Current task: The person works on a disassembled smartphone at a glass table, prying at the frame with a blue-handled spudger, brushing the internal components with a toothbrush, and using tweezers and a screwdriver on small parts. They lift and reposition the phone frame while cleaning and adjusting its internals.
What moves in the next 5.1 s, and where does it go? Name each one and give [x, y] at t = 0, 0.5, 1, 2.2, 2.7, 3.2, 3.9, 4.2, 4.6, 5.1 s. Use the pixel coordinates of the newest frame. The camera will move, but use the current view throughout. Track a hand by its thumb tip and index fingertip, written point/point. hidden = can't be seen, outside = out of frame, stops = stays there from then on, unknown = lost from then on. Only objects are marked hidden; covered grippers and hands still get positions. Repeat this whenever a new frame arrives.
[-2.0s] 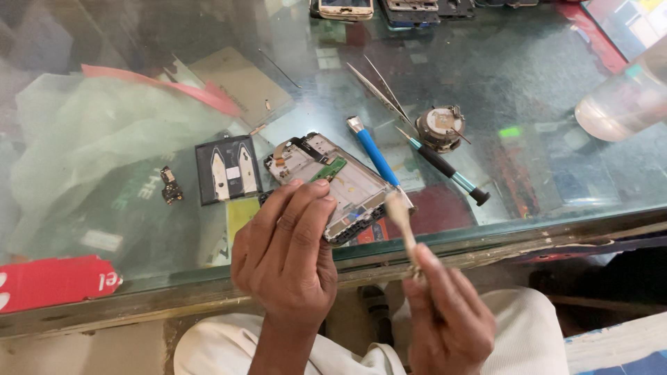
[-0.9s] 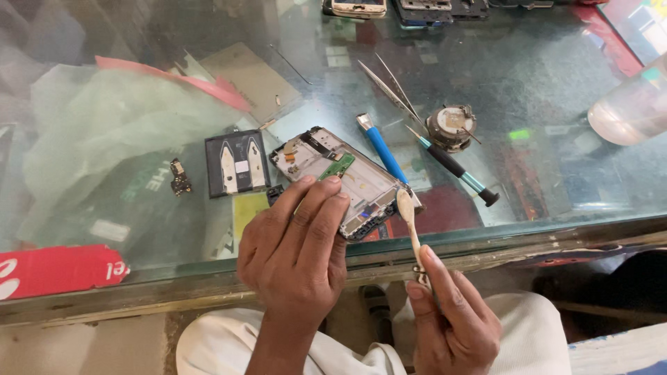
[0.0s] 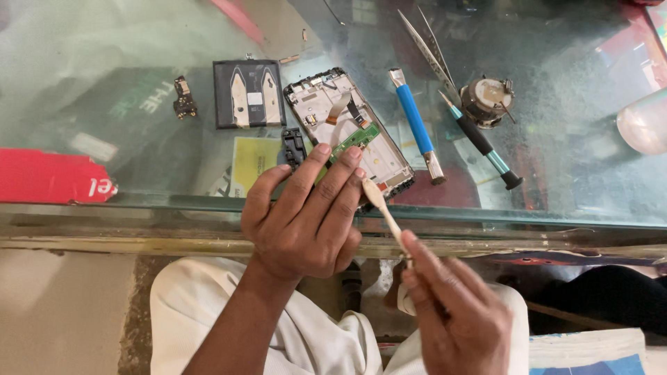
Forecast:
white and teal toothbrush: [402, 245] [397, 260] [507, 206] [444, 161] stops
black and teal screwdriver: [479, 140] [479, 140] [479, 140] [574, 163] [446, 155] [402, 162] [436, 166] [448, 145] [456, 169] [467, 202]
disassembled smartphone frame: [349, 138] [350, 138] [351, 139] [350, 137] [348, 135] [346, 132] [348, 135] [347, 136] [318, 108] [335, 128]
left hand: [344, 207]/[355, 168] [346, 209]/[356, 169] [341, 206]/[353, 169] [344, 213]/[356, 172] [342, 207]/[354, 173] [340, 205]/[351, 175] [344, 206]/[353, 172] [341, 207]/[355, 173] [337, 207]/[355, 183] [339, 214]/[353, 183]
right hand: [416, 262]/[423, 222] [415, 273]/[421, 231] [498, 233]/[518, 212] [615, 167]/[627, 149] [464, 143]/[527, 118] [374, 187]/[470, 123] [406, 193]/[436, 125] [416, 176]/[459, 179] [412, 182]/[455, 166] [419, 187]/[439, 166]

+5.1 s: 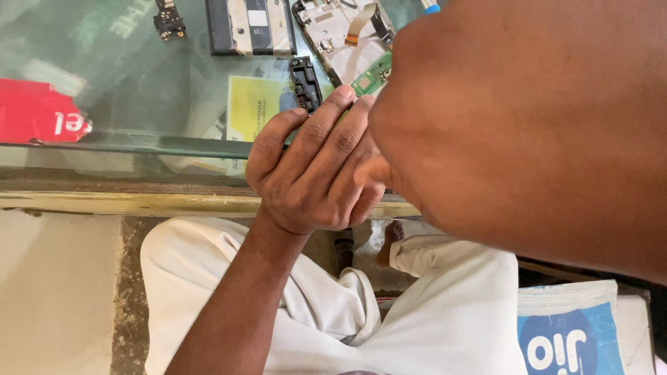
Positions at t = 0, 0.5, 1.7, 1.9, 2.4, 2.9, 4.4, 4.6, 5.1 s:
black and teal screwdriver: [501, 147] [511, 186] [517, 116] [506, 97] [528, 92] stops
metal tweezers: outside outside outside outside outside hidden [453, 214] [459, 214] [453, 211]
disassembled smartphone frame: [354, 57] [369, 72] [370, 70] [370, 73] [370, 71] [371, 71] [364, 57] stops
left hand: [357, 161]/[370, 127] [348, 159]/[374, 112] [348, 161]/[365, 120] [347, 159]/[366, 120] [347, 159]/[365, 119] [348, 158]/[368, 119] [355, 156]/[365, 102] stops
right hand: [440, 135]/[464, 110] [476, 175]/[477, 138] [512, 121]/[530, 104] [517, 107]/[527, 81] outside outside [413, 194]/[443, 166] [415, 188]/[438, 173] [414, 181]/[423, 182]

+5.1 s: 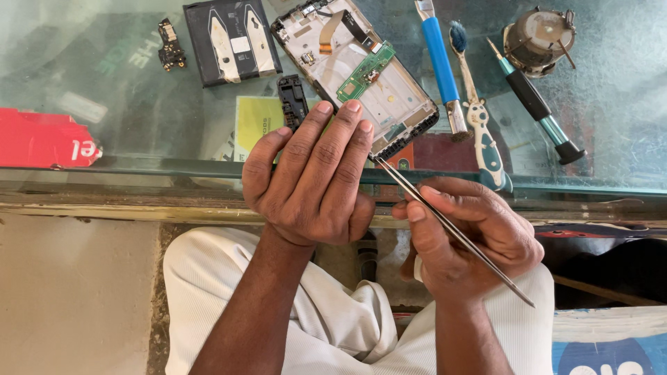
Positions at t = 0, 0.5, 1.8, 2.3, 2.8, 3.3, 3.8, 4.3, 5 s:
metal tweezers: [452, 229] [430, 234] [436, 230] [454, 265] [429, 252] [425, 258] [420, 259] [426, 261] [449, 265]
right hand: [414, 195]/[425, 196] [401, 197]/[416, 198] [410, 201]/[417, 195] [420, 225]/[444, 218] [395, 219]/[422, 211] [393, 212]/[412, 219] [391, 205]/[406, 218] [395, 206]/[411, 216] [404, 197]/[423, 209]

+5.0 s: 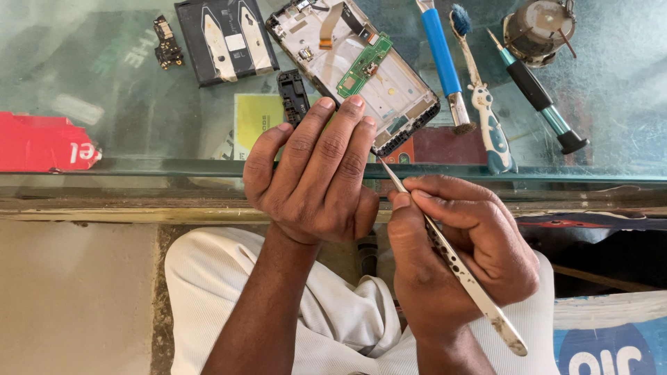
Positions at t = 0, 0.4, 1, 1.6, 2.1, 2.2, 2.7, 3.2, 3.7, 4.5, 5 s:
metal tweezers: [451, 257] [476, 257] [431, 240] [421, 232] [455, 216] [460, 213] [434, 224] [486, 205] [472, 245] [465, 227] [484, 225]
right hand: [404, 191]/[424, 203] [434, 189]/[451, 201] [392, 191]/[416, 201] [394, 193]/[411, 204] [418, 180]/[438, 195] [416, 178]/[441, 192] [402, 191]/[426, 209] [428, 169]/[452, 174] [426, 204]/[454, 209] [418, 205]/[445, 204] [437, 197]/[455, 180]

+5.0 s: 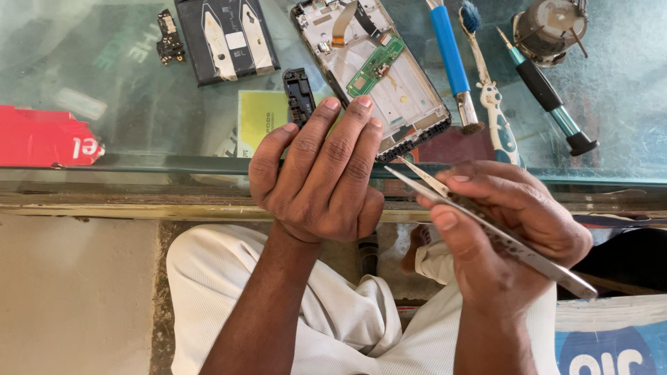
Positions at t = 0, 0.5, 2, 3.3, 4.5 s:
metal tweezers: [490, 229] [562, 162] [538, 107] [510, 94] [479, 61]
right hand: [443, 200]/[461, 182] [486, 159]/[514, 148] [419, 127]/[438, 136] [414, 169]/[427, 159] [387, 131]/outside

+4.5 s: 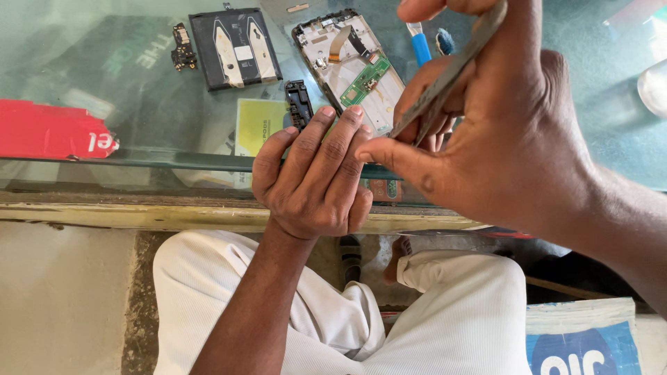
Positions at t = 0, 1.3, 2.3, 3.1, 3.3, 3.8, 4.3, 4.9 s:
metal tweezers: [443, 83] [486, 73] [500, 80] [456, 91] [453, 102] [446, 132] [446, 97] [445, 148]
left hand: [355, 172]/[361, 129] [355, 170]/[363, 120] [356, 170]/[364, 121] [357, 169]/[366, 120] [359, 168]/[367, 119] [350, 164]/[352, 152] [350, 162]/[354, 148] [340, 166]/[340, 124]
right hand: [370, 139]/[434, 9] [435, 100]/[448, 87] [438, 111]/[460, 90] [444, 116]/[440, 90] [438, 123]/[406, 120] [429, 108]/[432, 106] [429, 117]/[420, 74] [443, 153]/[421, 147]

